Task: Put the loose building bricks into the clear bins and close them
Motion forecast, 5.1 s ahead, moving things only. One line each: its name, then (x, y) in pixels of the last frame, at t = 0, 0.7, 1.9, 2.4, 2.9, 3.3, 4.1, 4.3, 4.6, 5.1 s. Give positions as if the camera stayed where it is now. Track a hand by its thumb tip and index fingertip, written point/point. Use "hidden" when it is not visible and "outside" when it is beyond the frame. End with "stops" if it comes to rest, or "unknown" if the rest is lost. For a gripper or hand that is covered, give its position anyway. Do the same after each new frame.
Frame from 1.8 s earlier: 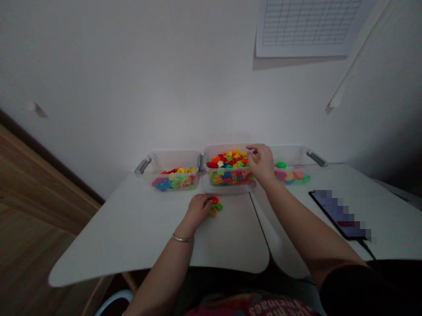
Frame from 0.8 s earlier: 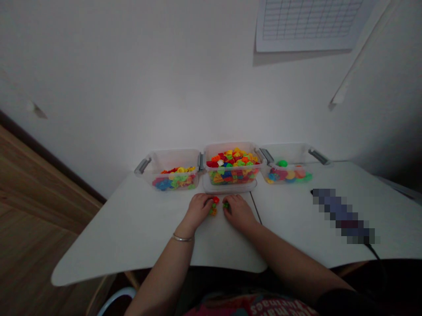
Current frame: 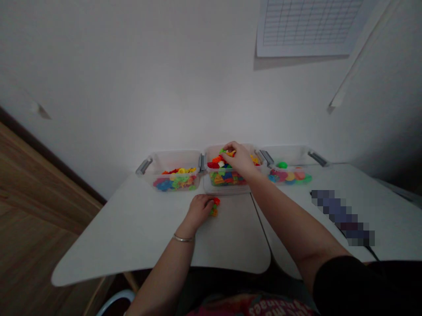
red-orange brick: (217, 201) (217, 202) (223, 197) (232, 147) (230, 153) hidden hidden hidden hidden hidden
green brick: hidden hidden hidden (215, 207) (214, 207) (215, 207) (217, 207) (224, 205) (227, 205) (243, 177)
yellow-orange brick: (215, 214) (215, 214) (215, 214) (215, 213) (215, 214) (215, 214) hidden hidden hidden (228, 212)
green brick: hidden hidden hidden (211, 211) (211, 212) (210, 211) (213, 210) (220, 208) stops
left hand: (213, 201)/(216, 200) (213, 201)/(216, 200) (212, 202)/(215, 198) (210, 199)/(214, 198) (208, 199)/(213, 198) (208, 197)/(212, 197) (209, 198)/(213, 198) (216, 204)/(217, 200) (220, 211)/(222, 206) (219, 212)/(221, 205)
right hand: (223, 154)/(224, 151) (229, 155)/(226, 153) (223, 199)/(223, 196) (231, 151)/(233, 148) (229, 152)/(228, 148) (230, 172)/(226, 170) (220, 210)/(213, 206) (225, 209)/(220, 204) (227, 208)/(224, 202) (242, 180)/(244, 175)

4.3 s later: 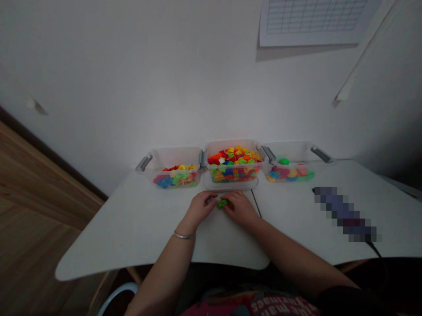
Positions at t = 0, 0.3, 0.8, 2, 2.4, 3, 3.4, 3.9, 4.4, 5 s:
green brick: (224, 202) (227, 201) (244, 173) (247, 158) (247, 158) (247, 158) (247, 158) hidden hidden hidden
green brick: hidden hidden (229, 203) (230, 202) (229, 202) (231, 202) (239, 179) (230, 147) (230, 155) (230, 155)
left hand: (216, 200)/(217, 197) (221, 208)/(222, 202) (219, 208)/(222, 202) (219, 209)/(221, 201) (219, 209)/(222, 201) (222, 209)/(226, 206) (220, 209)/(223, 199) (220, 209)/(222, 201) (221, 210)/(222, 203) (220, 207)/(222, 201)
right hand: (225, 206)/(220, 200) (227, 205)/(225, 198) (242, 176)/(244, 171) (242, 178)/(238, 173) (236, 206)/(225, 197) (236, 206)/(229, 200) (241, 185)/(240, 178) (231, 149)/(232, 146) (235, 148)/(232, 145) (225, 209)/(223, 200)

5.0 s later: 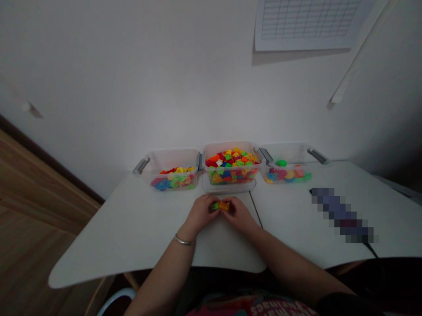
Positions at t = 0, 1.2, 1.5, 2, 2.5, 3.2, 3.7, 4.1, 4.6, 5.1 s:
yellow-orange brick: (224, 206) (226, 148) (223, 150) hidden hidden hidden hidden hidden hidden hidden
green brick: (216, 206) (217, 206) (218, 208) (217, 205) (220, 204) (225, 186) (217, 154) (210, 162) hidden hidden
left hand: (219, 209)/(220, 203) (218, 210)/(218, 205) (218, 212)/(218, 205) (218, 208)/(217, 203) (218, 207)/(219, 201) (210, 202)/(212, 196) (211, 206)/(211, 197) (211, 206)/(211, 196) (208, 201)/(205, 191) (217, 176)/(216, 168)
right hand: (224, 211)/(222, 203) (229, 152)/(229, 148) (227, 151)/(227, 149) (230, 154)/(226, 151) (225, 211)/(218, 201) (228, 191)/(226, 187) (219, 157)/(217, 154) (218, 157)/(215, 154) (269, 165)/(269, 162) (262, 163)/(262, 161)

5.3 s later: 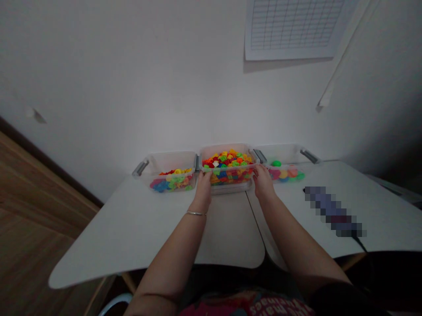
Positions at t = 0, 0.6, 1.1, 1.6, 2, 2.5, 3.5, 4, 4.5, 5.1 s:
clear bin full of building bricks: (228, 165) (230, 165) (227, 185) (215, 203) (214, 204) (201, 202) (178, 202) (177, 202) (177, 202) (180, 204)
white lid with grey handle: (227, 188) (227, 188) (227, 188) (227, 188) (227, 188) (227, 188) (224, 177) (225, 176) (230, 171) (233, 166)
left hand: (213, 172)/(212, 165) (213, 166)/(212, 166) (202, 195)/(200, 189) (189, 215)/(187, 210) (179, 204)/(167, 194) (225, 217)/(230, 201) (217, 217)/(221, 203) (216, 217)/(219, 202) (217, 218)/(219, 204) (142, 209)/(138, 197)
right hand: (255, 164)/(255, 163) (259, 161)/(256, 161) (264, 190)/(262, 190) (252, 209)/(252, 206) (257, 200)/(256, 193) (244, 199)/(243, 188) (248, 189)/(247, 190) (250, 188)/(250, 189) (252, 173)/(254, 173) (271, 170)/(274, 166)

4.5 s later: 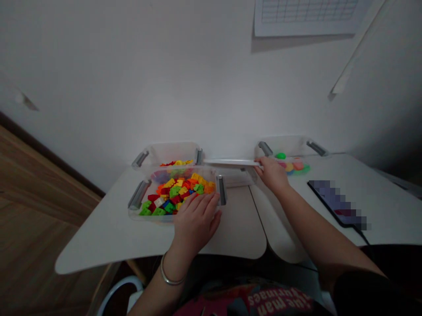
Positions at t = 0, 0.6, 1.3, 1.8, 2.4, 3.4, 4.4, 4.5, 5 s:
clear bin full of building bricks: (177, 194) (181, 196) (227, 204) (230, 203) (234, 206) (231, 205) (230, 205) (229, 205) (208, 205)
white lid with grey handle: (233, 162) (237, 157) (229, 176) (229, 185) (232, 191) (230, 191) (229, 190) (229, 190) (209, 192)
left hand: (219, 210)/(221, 197) (141, 201)/(137, 188) (178, 204)/(178, 184) (192, 208)/(187, 190) (189, 202)/(188, 188) (196, 195)/(188, 178) (196, 196)/(189, 175) (195, 195)/(192, 176) (219, 203)/(219, 185)
right hand: (255, 165)/(257, 165) (277, 162)/(280, 158) (251, 152)/(247, 150) (249, 165)/(247, 166) (254, 172)/(249, 165) (261, 189)/(265, 171) (260, 191)/(256, 169) (259, 190)/(255, 169) (244, 188)/(248, 168)

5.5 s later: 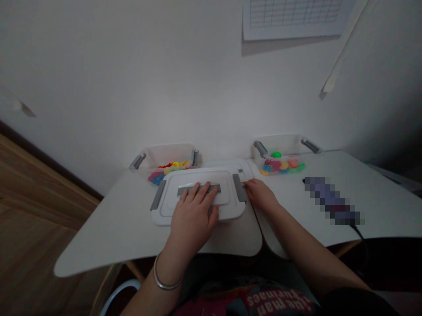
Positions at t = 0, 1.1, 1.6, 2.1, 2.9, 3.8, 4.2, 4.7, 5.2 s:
clear bin full of building bricks: (199, 205) (194, 207) (202, 205) (221, 189) (227, 177) (228, 164) stops
white lid with grey handle: (199, 193) (194, 194) (202, 192) (221, 175) (227, 166) (228, 154) stops
stack of white lids: hidden (274, 198) (289, 214) (292, 217) stops
clear bin partly filled with flat colorful toys: (166, 163) (166, 163) (166, 163) (166, 163) (166, 163) (166, 163) (166, 163) (165, 164) (160, 183)
left hand: (215, 206)/(218, 189) (212, 210)/(211, 193) (219, 208)/(221, 192) (239, 187)/(239, 174) (248, 185)/(249, 171) (246, 170)/(249, 159) (245, 163)/(248, 153) (189, 168)/(183, 164) (186, 190)/(182, 191)

